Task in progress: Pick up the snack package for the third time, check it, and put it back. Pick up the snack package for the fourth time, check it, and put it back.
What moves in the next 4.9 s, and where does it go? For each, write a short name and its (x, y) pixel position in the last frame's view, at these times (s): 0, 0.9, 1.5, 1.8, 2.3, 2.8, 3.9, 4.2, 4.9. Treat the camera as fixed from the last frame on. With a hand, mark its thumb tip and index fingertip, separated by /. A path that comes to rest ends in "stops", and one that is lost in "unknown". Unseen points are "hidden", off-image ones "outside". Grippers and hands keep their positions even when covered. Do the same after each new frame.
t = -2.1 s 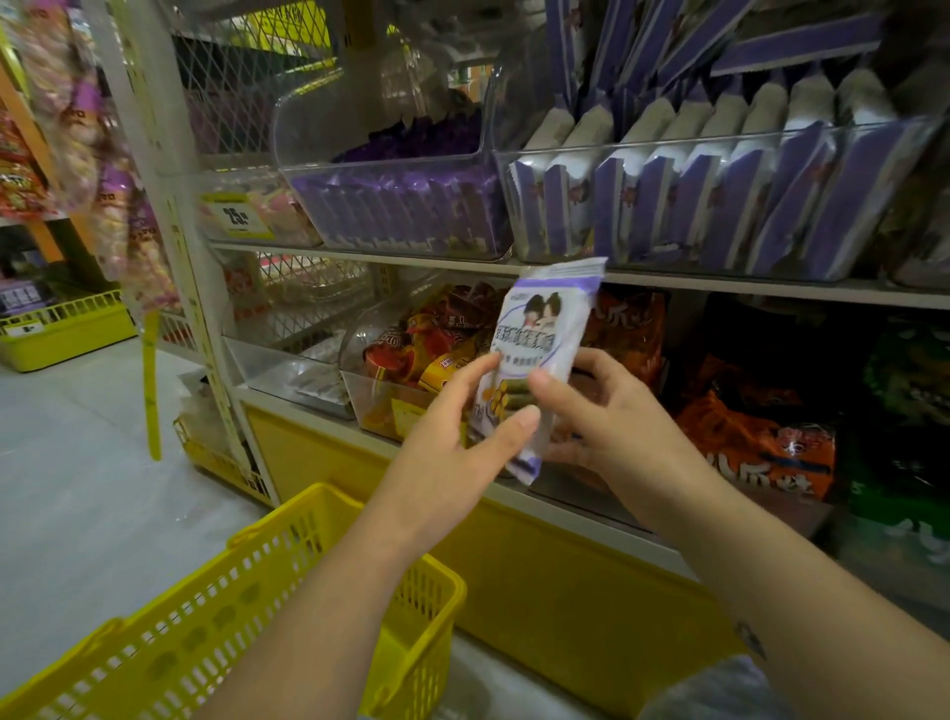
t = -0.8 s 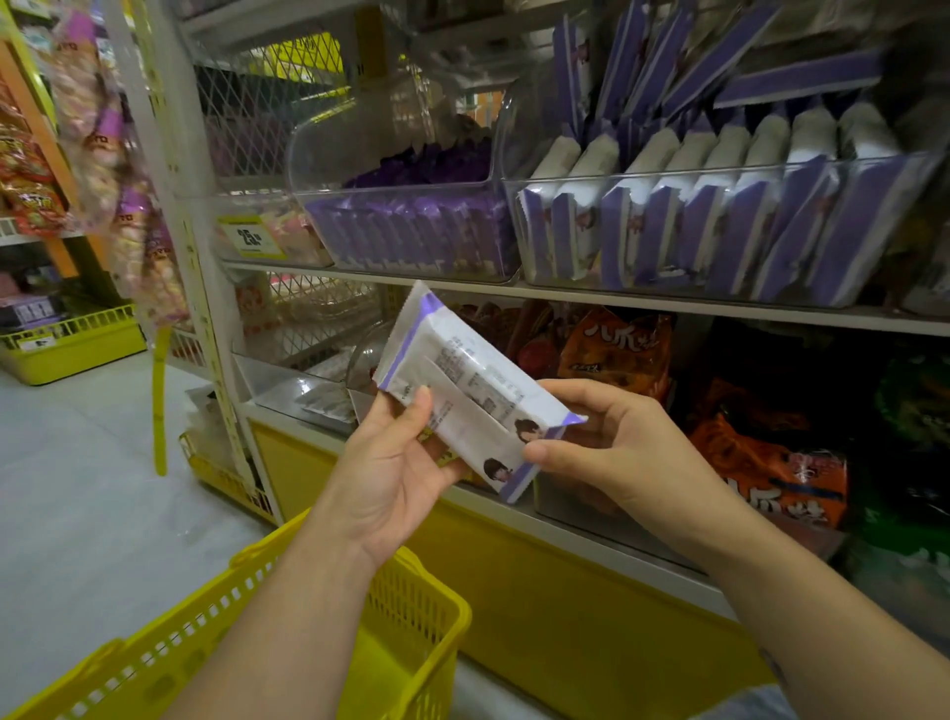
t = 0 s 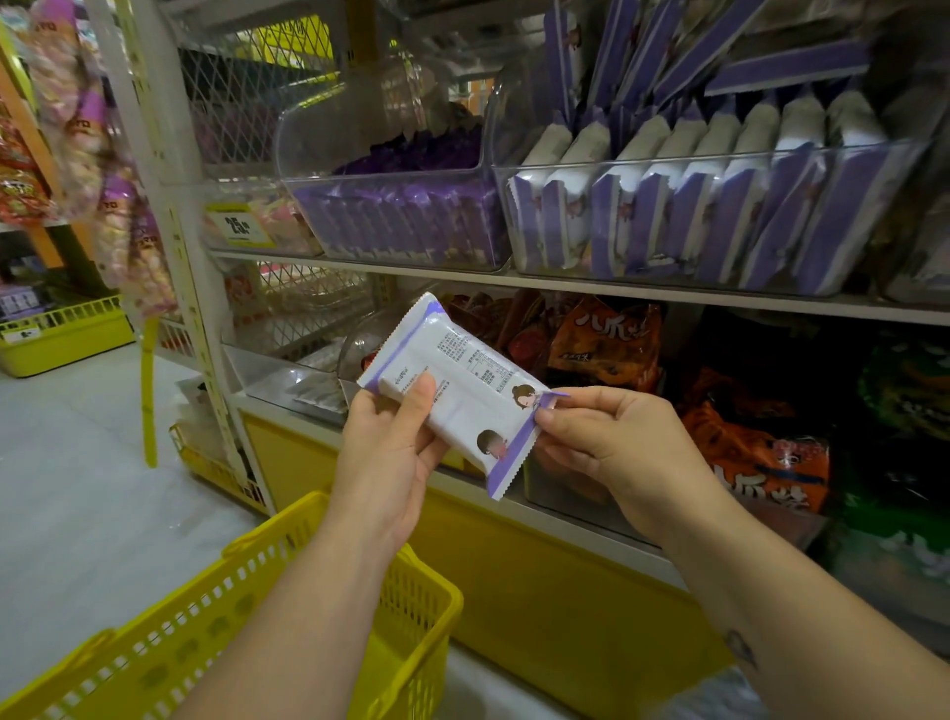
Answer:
white and purple seaweed roll packet: (457, 392) (502, 415) (508, 412) (503, 420) (510, 332) (556, 47) (580, 21) (586, 36) (592, 189)
white and purple seaweed roll packet: (625, 194) (625, 194) (625, 194) (625, 194) (625, 194) (625, 194) (625, 194) (625, 194) outside
left hand: (430, 376)/(422, 363) (464, 380)/(478, 354) (515, 450)/(464, 347) (480, 415)/(496, 377) (485, 396)/(473, 272) (529, 35)/outside outside outside (610, 160)/(596, 177)
right hand: (531, 413)/(534, 405) (520, 400)/(476, 396) (508, 415)/(484, 384) (510, 422)/(481, 384) (560, 315)/(540, 272) (632, 102)/(616, 120) (613, 169)/(575, 187) (613, 171)/(578, 188) outside

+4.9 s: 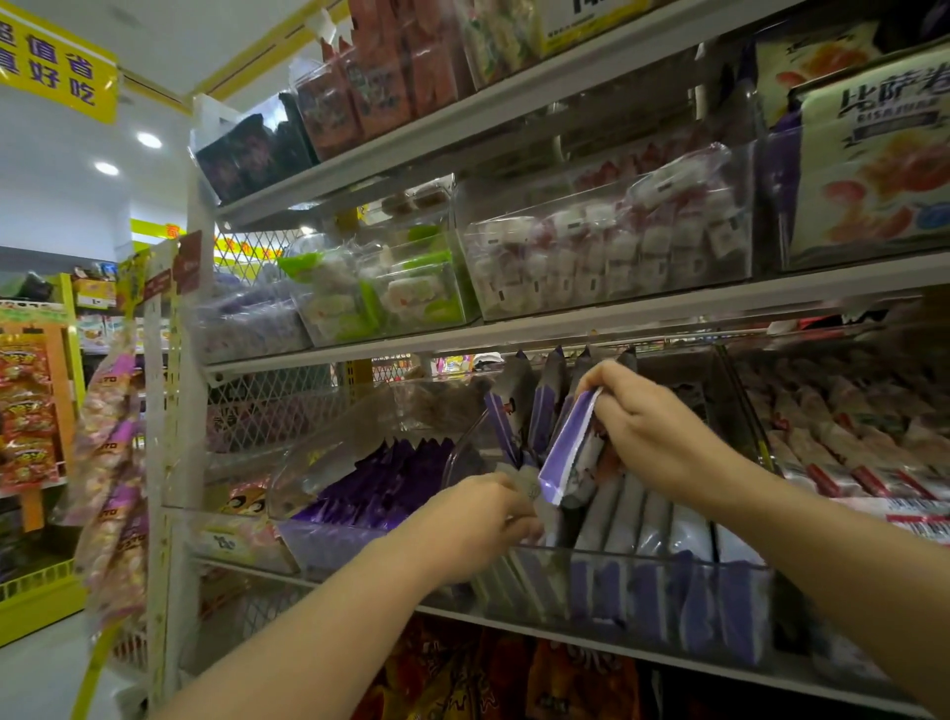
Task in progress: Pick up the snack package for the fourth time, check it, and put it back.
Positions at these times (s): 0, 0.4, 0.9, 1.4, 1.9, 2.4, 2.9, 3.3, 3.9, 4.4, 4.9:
white and purple seaweed roll packet: (534, 552) (545, 581) stops
white and purple seaweed roll packet: (573, 447) (549, 480) (417, 714) outside outside outside outside outside outside outside outside
left hand: (546, 525)/(539, 530) (480, 461)/(511, 476) (428, 704)/(414, 625) outside outside outside outside outside outside outside outside
right hand: (593, 386)/(573, 401) (588, 424)/(561, 431) outside/(481, 649) outside outside outside outside outside outside outside outside

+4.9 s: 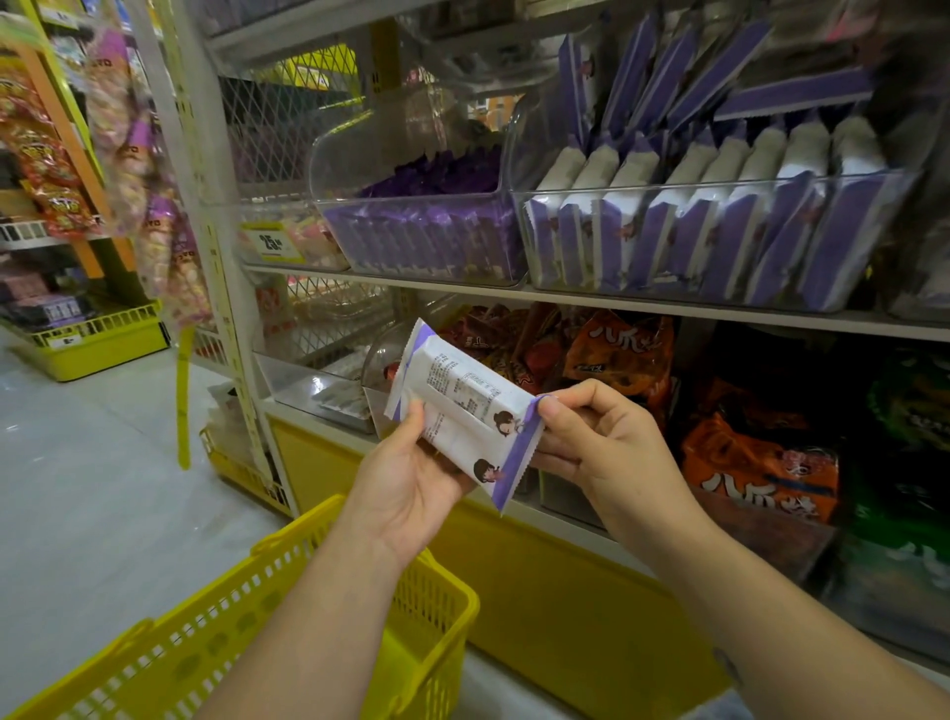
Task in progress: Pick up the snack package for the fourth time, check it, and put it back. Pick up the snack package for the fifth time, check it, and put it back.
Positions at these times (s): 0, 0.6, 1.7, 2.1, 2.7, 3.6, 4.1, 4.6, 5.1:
white and purple seaweed roll packet: (466, 413) (524, 420) (518, 391) (570, 145) (639, 88) (637, 139) (630, 218) (645, 208) (645, 208)
white and purple seaweed roll packet: (671, 215) (671, 215) (671, 215) (671, 215) (671, 215) (671, 215) (699, 89) outside (550, 170)
left hand: (426, 397)/(461, 382) (521, 449)/(505, 390) (511, 434)/(482, 338) (565, 219)/(511, 118) (641, 62)/(624, 20) (651, 134)/(634, 120) (625, 180)/(632, 176) (632, 111)/(630, 169) (534, 224)/(537, 209)
right hand: (543, 405)/(540, 411) (530, 418)/(505, 402) (550, 395)/(589, 316) (606, 198)/(642, 131) (665, 161)/(647, 174) (660, 190)/(632, 210) (700, 42)/(682, 57) outside (624, 197)/(609, 146)

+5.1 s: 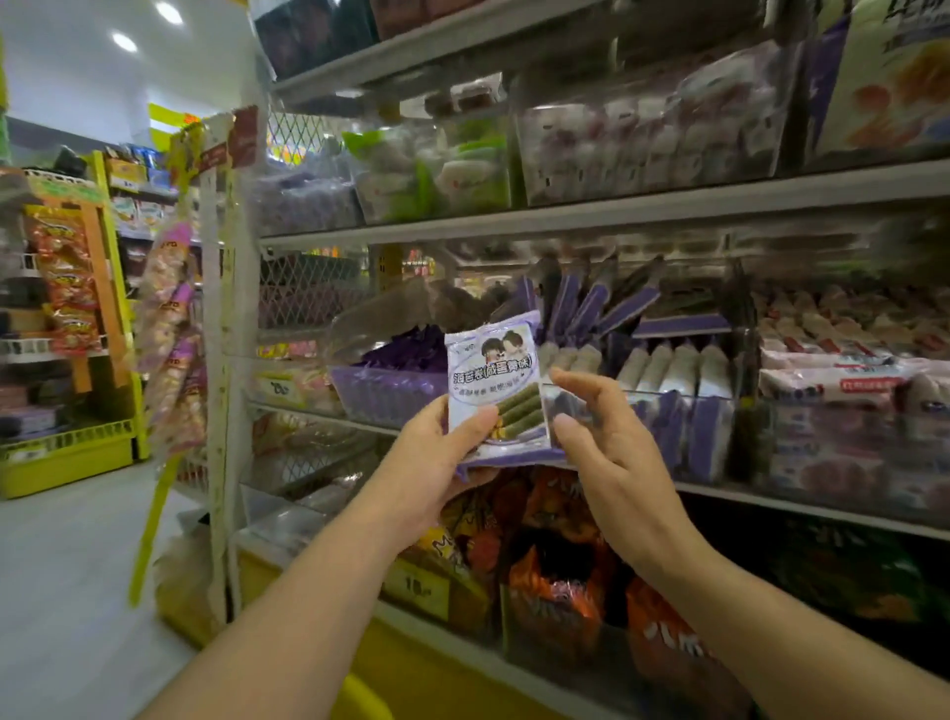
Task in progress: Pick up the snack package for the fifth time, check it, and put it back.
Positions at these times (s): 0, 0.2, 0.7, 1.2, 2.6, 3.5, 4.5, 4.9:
white and purple seaweed roll packet: (502, 392) (492, 501) (483, 595) (484, 604) (482, 571) (467, 574) (457, 556) (459, 559)
left hand: (496, 411)/(499, 397) (497, 530)/(494, 490) (468, 541)/(482, 538) (468, 555)/(485, 546) (453, 599)/(452, 555) (476, 572)/(481, 546) (425, 551)/(414, 535) (470, 583)/(435, 523)
right hand: (551, 409)/(540, 377) (501, 484)/(509, 460) (499, 545)/(475, 548) (507, 543)/(482, 544) (493, 580)/(480, 583) (448, 619)/(486, 520) (493, 557)/(499, 542) (477, 574)/(479, 574)

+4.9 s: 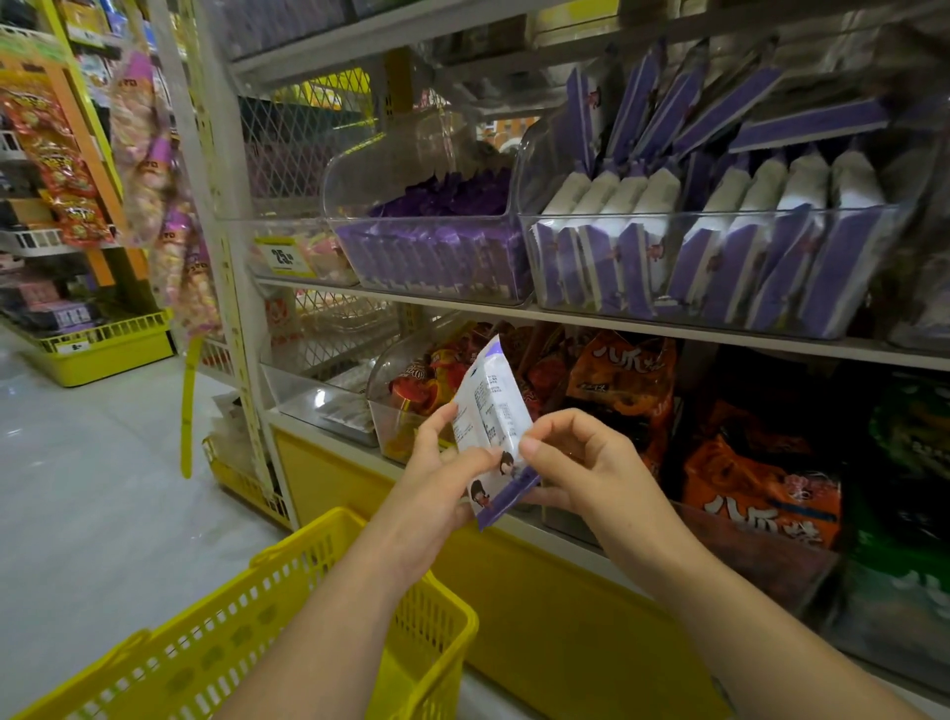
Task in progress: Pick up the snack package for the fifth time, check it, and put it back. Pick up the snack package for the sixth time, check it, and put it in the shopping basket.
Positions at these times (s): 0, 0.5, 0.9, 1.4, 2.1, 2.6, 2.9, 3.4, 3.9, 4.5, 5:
white and purple seaweed roll packet: (497, 430) (477, 438) (479, 441) (536, 352) (679, 108) (680, 136) (671, 151) (677, 167) (685, 215) (692, 167) hidden
white and purple seaweed roll packet: (710, 240) (710, 240) (710, 240) (710, 240) (710, 240) (710, 240) (710, 240) (736, 158) (757, 107) outside (637, 99)
left hand: (508, 457)/(466, 396) (467, 464)/(443, 394) (449, 423)/(481, 420) (518, 356)/(482, 292) (648, 104)/(654, 63) (688, 137)/(682, 107) (683, 159)/(674, 134) (699, 153)/(708, 137) (690, 194)/(666, 228) (682, 17)/(663, 17) (524, 204)/(549, 172)
right hand: (517, 448)/(519, 448) (496, 485)/(491, 451) (502, 485)/(491, 451) (553, 382)/(582, 307) (753, 111)/(715, 125) (697, 210)/(659, 232) (698, 211)/(681, 240) (722, 130)/(700, 140) (753, 55)/(733, 85) outside (631, 142)/(661, 98)

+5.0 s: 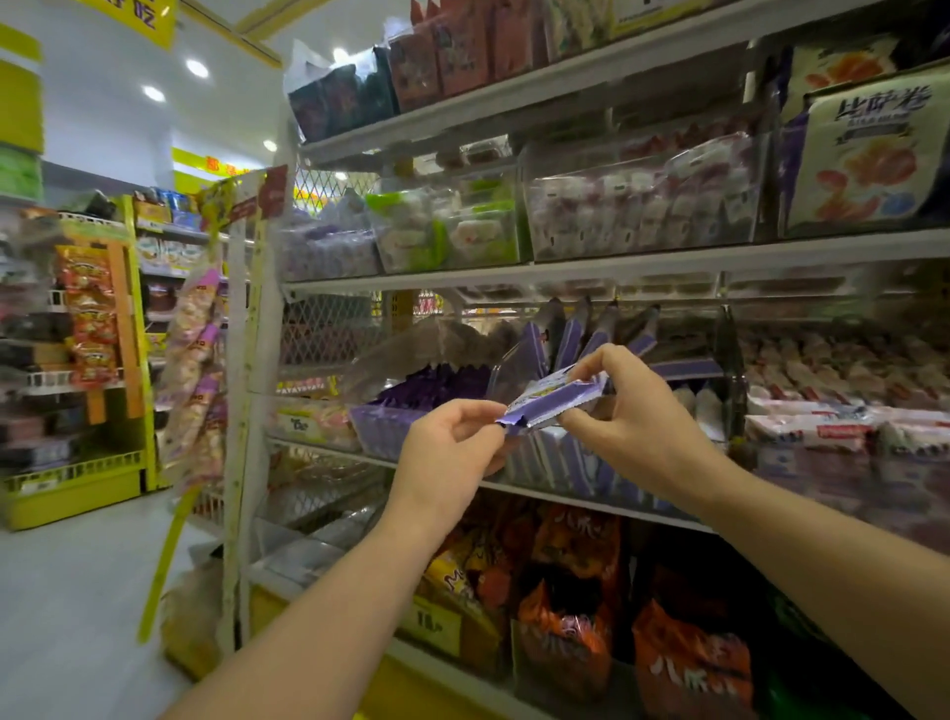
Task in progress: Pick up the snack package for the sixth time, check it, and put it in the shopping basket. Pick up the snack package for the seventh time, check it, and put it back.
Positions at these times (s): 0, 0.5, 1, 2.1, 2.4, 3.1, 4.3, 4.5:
white and purple seaweed roll packet: (551, 399) (414, 458) (275, 662) outside outside hidden hidden hidden
white and purple seaweed roll packet: (636, 449) (636, 449) (636, 449) (636, 449) (636, 449) (636, 449) (612, 384) (601, 346)
left hand: (495, 429)/(509, 415) (375, 470)/(382, 471) (247, 683)/(249, 678) outside outside (534, 440)/(549, 427) (570, 448)/(588, 425) (552, 416)/(569, 405)
right hand: (555, 406)/(567, 389) (417, 464)/(440, 450) (293, 653)/(304, 653) outside outside (611, 431)/(600, 433) (619, 351)/(602, 358) (625, 300)/(608, 310)

